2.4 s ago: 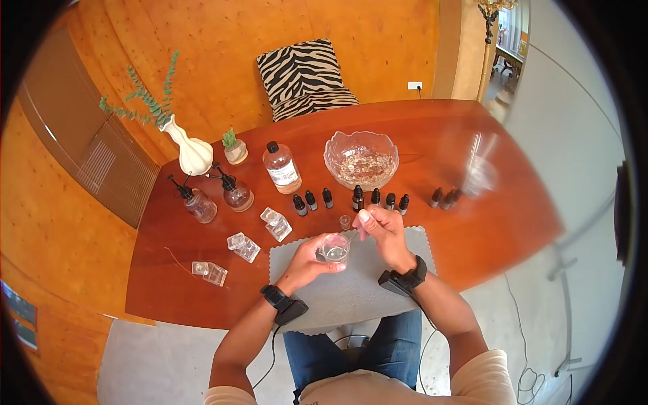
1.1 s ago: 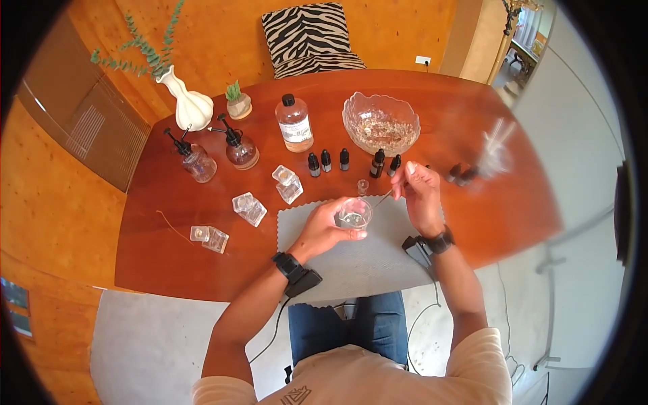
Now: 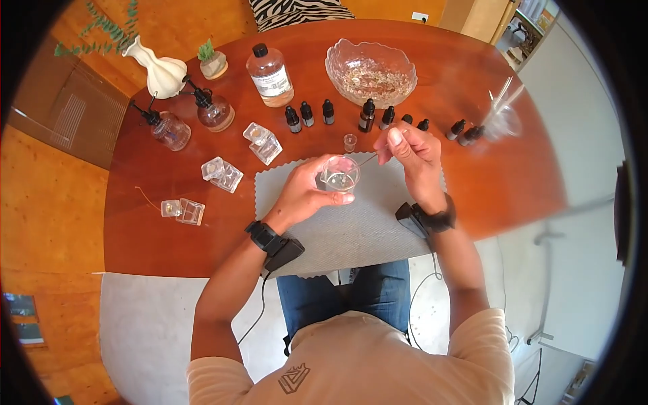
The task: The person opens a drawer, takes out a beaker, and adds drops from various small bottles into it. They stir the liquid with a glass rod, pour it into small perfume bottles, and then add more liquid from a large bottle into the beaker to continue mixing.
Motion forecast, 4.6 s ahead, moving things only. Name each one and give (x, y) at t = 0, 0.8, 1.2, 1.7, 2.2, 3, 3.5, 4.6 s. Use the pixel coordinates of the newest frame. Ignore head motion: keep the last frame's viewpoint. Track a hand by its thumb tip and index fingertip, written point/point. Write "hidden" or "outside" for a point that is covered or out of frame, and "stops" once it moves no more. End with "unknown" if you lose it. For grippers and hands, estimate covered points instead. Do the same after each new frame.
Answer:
thin glass stirring rod: (367, 160) (354, 165) (343, 172) (350, 166) (347, 170) (348, 173) (349, 167) (340, 172)
right hand: (387, 133)/(379, 148) (351, 158)/(357, 166) (349, 161)/(352, 168) (351, 157)/(355, 164) (350, 158)/(354, 167) (349, 165)/(356, 171) (350, 159)/(354, 166) (348, 159)/(354, 170)

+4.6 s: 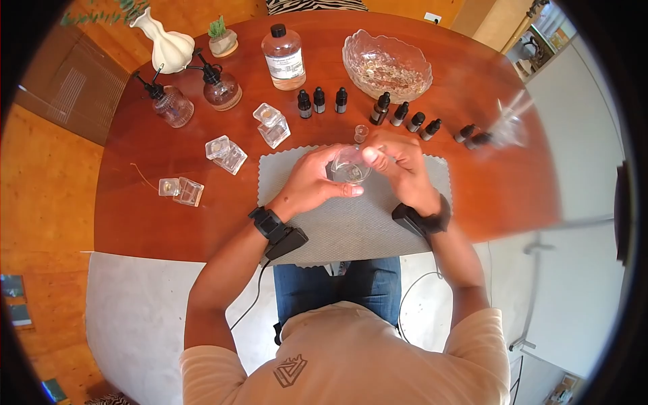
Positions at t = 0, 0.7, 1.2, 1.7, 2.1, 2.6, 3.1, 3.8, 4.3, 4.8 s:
right hand: (366, 150)/(369, 161) (369, 147)/(375, 161) (357, 146)/(373, 157) (359, 158)/(365, 165) (357, 147)/(372, 157) (349, 159)/(359, 168) (356, 150)/(367, 161) (355, 150)/(367, 159) (356, 156)/(365, 170) (359, 149)/(367, 159)

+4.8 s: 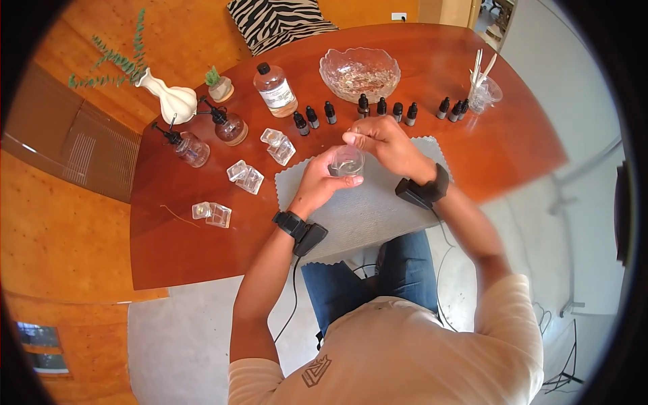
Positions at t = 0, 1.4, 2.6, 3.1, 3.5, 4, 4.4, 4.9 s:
thin glass stirring rod: (348, 149) (353, 145) (358, 160) (356, 154) (352, 154) (355, 153) (350, 155) (356, 152)
left hand: (361, 180)/(355, 156) (320, 145)/(318, 142) (366, 185)/(343, 134) (361, 182)/(355, 156) stops
right hand: (345, 141)/(357, 149) (354, 135)/(369, 145) (356, 149)/(357, 156) (354, 147)/(363, 151) stops

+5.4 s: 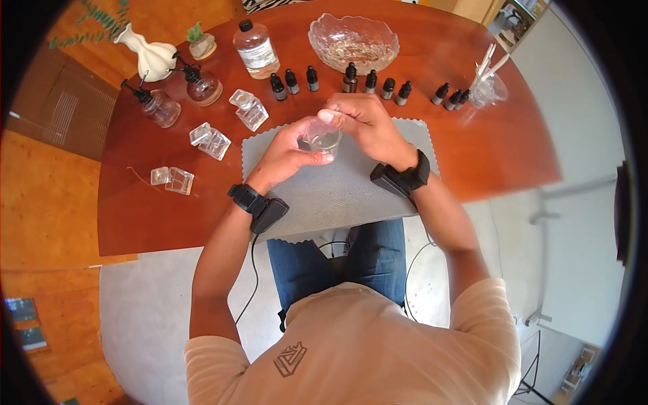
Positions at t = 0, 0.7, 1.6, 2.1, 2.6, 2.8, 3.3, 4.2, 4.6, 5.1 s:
thin glass stirring rod: (323, 127) (325, 123) (329, 129) (330, 123) (326, 124) (335, 128) (335, 124) (337, 127) (332, 125) (329, 137)
right hand: (323, 113)/(331, 124) (322, 110)/(334, 118) (327, 115)/(339, 126) (326, 110)/(340, 121) (322, 111)/(338, 119) (328, 115)/(338, 128) (328, 114)/(336, 126) (331, 117)/(340, 127) (328, 115)/(339, 123) (325, 126)/(335, 132)

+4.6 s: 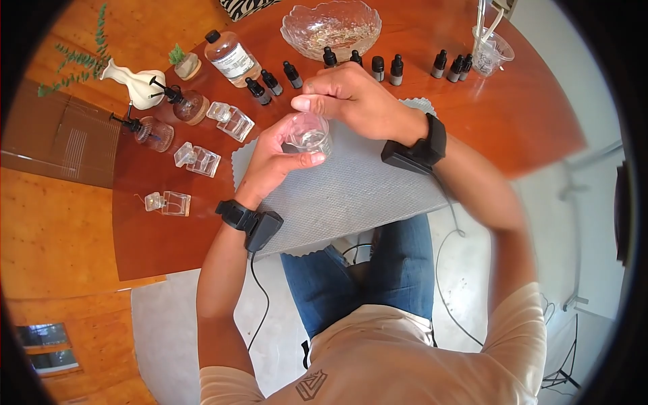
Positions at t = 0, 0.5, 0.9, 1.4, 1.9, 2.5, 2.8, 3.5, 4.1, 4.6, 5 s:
thin glass stirring rod: (306, 118) (303, 134) (304, 127) (303, 122) (306, 122) (305, 130) (305, 127) (300, 117) (304, 122) stops
right hand: (296, 108)/(316, 115) (292, 121)/(312, 126) (293, 115)/(315, 122) (294, 111)/(316, 120) (296, 112)/(319, 121) (294, 118)/(312, 130) (292, 111)/(314, 125) (290, 97)/(292, 98) (293, 106)/(310, 112) (292, 115)/(307, 118) (293, 111)/(313, 122)

